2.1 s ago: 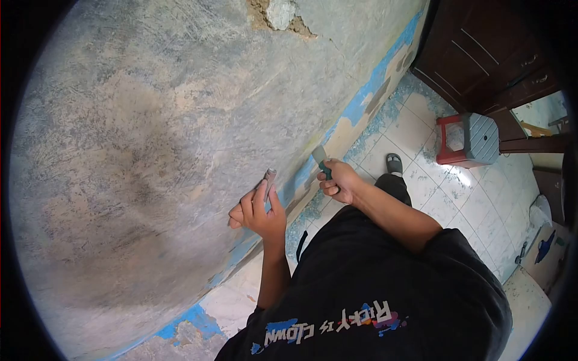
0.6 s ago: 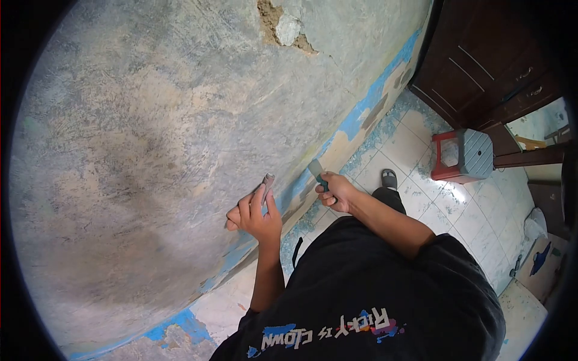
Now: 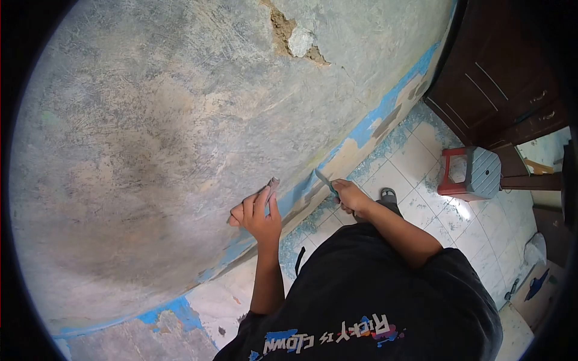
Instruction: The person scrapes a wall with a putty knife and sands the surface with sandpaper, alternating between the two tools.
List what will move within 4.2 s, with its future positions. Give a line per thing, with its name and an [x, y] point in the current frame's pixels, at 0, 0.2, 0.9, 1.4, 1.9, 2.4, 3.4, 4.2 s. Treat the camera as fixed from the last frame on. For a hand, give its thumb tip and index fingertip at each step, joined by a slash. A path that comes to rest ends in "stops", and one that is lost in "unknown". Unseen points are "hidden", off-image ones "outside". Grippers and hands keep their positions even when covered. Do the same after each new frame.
putty knife with teal handle: [329, 184] [334, 180] [332, 173] [328, 177] [319, 185] [320, 189] [317, 188] [308, 195]
folded piece of sandpaper: [272, 190] [271, 191] [266, 210] [257, 225] [241, 234] [244, 228] [242, 233] [242, 233]
left hand: [272, 195]/[268, 188] [273, 195]/[268, 188] [269, 209]/[262, 206] [261, 225]/[253, 222] [246, 235]/[239, 231] [248, 228]/[241, 224] [246, 234]/[239, 230] [246, 234]/[239, 230]
right hand: [333, 185]/[330, 187] [339, 188]/[338, 178] [337, 177]/[333, 168] [333, 183]/[331, 175] [324, 192]/[326, 184] [323, 196]/[325, 186] [323, 193]/[322, 188] [314, 206]/[314, 198]

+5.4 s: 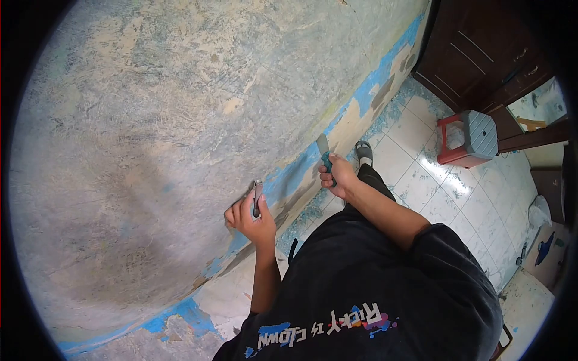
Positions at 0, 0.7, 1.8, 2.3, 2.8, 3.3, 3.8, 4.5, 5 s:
putty knife with teal handle: [326, 157] [323, 155] [327, 154] [320, 166] [308, 160] [304, 157] [305, 157] [303, 158] [308, 151]
folded piece of sandpaper: [256, 197] [259, 197] [258, 194] [263, 203] [254, 205] [248, 212] stops
left hand: [261, 198]/[253, 192] [263, 198]/[255, 193] [263, 195]/[255, 189] [267, 204]/[260, 199] [259, 206]/[250, 202] [254, 211]/[244, 210] [252, 209]/[243, 209] stops
right hand: [330, 156]/[327, 157] [327, 152]/[323, 155] [330, 153]/[327, 155] [321, 170]/[319, 169] [319, 166]/[311, 159] [316, 159]/[308, 154] [313, 160]/[305, 155] [313, 160]/[306, 155] [316, 155]/[309, 152]

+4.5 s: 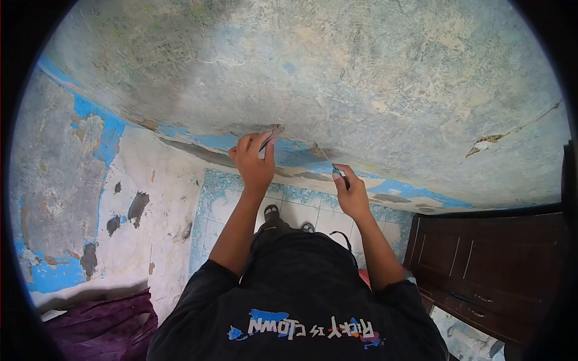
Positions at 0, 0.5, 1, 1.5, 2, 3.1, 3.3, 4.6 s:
putty knife with teal handle: [332, 167] [339, 168] [335, 169] [334, 168] [334, 167] [338, 167] [333, 168] [302, 158]
folded piece of sandpaper: [270, 139] [271, 141] [272, 143] [273, 142] [273, 142] [269, 143] [269, 146] [246, 138]
left hand: [272, 142]/[270, 133] [274, 144]/[272, 135] [275, 145]/[272, 137] [276, 145]/[274, 136] [275, 145]/[272, 138] [271, 146]/[268, 138] [272, 148]/[270, 140] [249, 141]/[249, 134]
right hand: [336, 176]/[336, 168] [340, 176]/[338, 169] [336, 177]/[335, 171] [336, 175]/[334, 168] [336, 174]/[334, 168] [335, 176]/[336, 169] [334, 177]/[334, 168] [305, 166]/[308, 157]

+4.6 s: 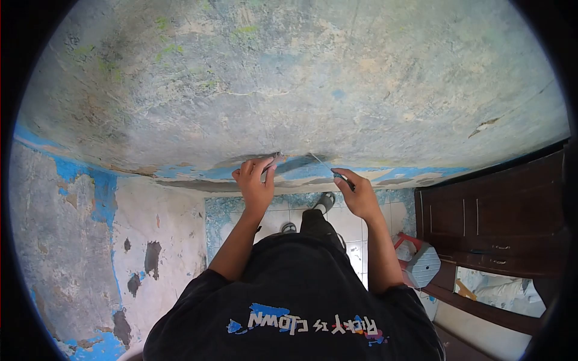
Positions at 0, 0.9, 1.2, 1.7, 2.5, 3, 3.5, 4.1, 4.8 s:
putty knife with teal handle: [332, 172] [321, 173] [330, 173] [321, 172] [324, 173] [320, 173] [322, 174] [320, 176] [346, 205]
folded piece of sandpaper: [269, 164] [260, 165] [254, 166] [254, 166] [255, 167] [255, 167] [256, 167] [255, 169] [288, 184]
left hand: [273, 167]/[271, 160] [262, 170]/[260, 161] [257, 169]/[255, 161] [257, 169]/[254, 161] [258, 170]/[255, 161] [260, 170]/[256, 161] [259, 170]/[256, 162] [259, 172]/[257, 165] [290, 188]/[290, 180]
right hand: [338, 180]/[336, 170] [326, 181]/[324, 171] [333, 182]/[332, 173] [326, 180]/[323, 170] [329, 182]/[327, 172] [327, 183]/[325, 172] [327, 183]/[326, 173] [323, 183]/[322, 173] [345, 211]/[345, 203]

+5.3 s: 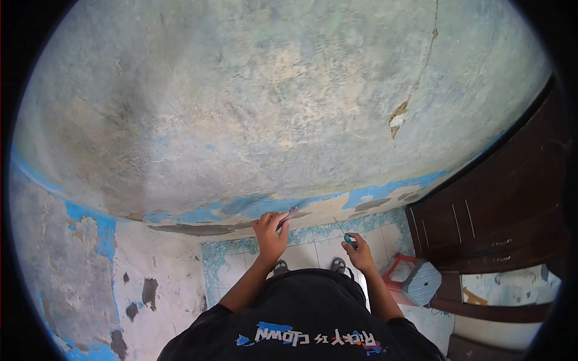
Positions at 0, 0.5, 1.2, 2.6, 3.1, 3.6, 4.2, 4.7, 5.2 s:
putty knife with teal handle: [346, 236] [357, 221] [287, 195] [277, 193] [277, 193] [275, 193] [275, 194] [262, 183] [277, 193]
folded piece of sandpaper: [285, 218] [289, 220] [243, 194] [228, 190] [225, 191] [227, 192] [223, 190] stops
left hand: [288, 222]/[287, 215] [292, 221]/[287, 215] [247, 196]/[240, 188] [233, 192]/[226, 183] [230, 192]/[224, 184] [232, 191]/[226, 184] [226, 191]/[220, 183] stops
right hand: [344, 244]/[347, 236] [358, 229]/[356, 223] [294, 197]/[284, 199] [285, 193]/[273, 209] [284, 195]/[272, 200] [282, 194]/[269, 198] [282, 195]/[268, 201] [267, 188]/[257, 190] [283, 197]/[271, 200]

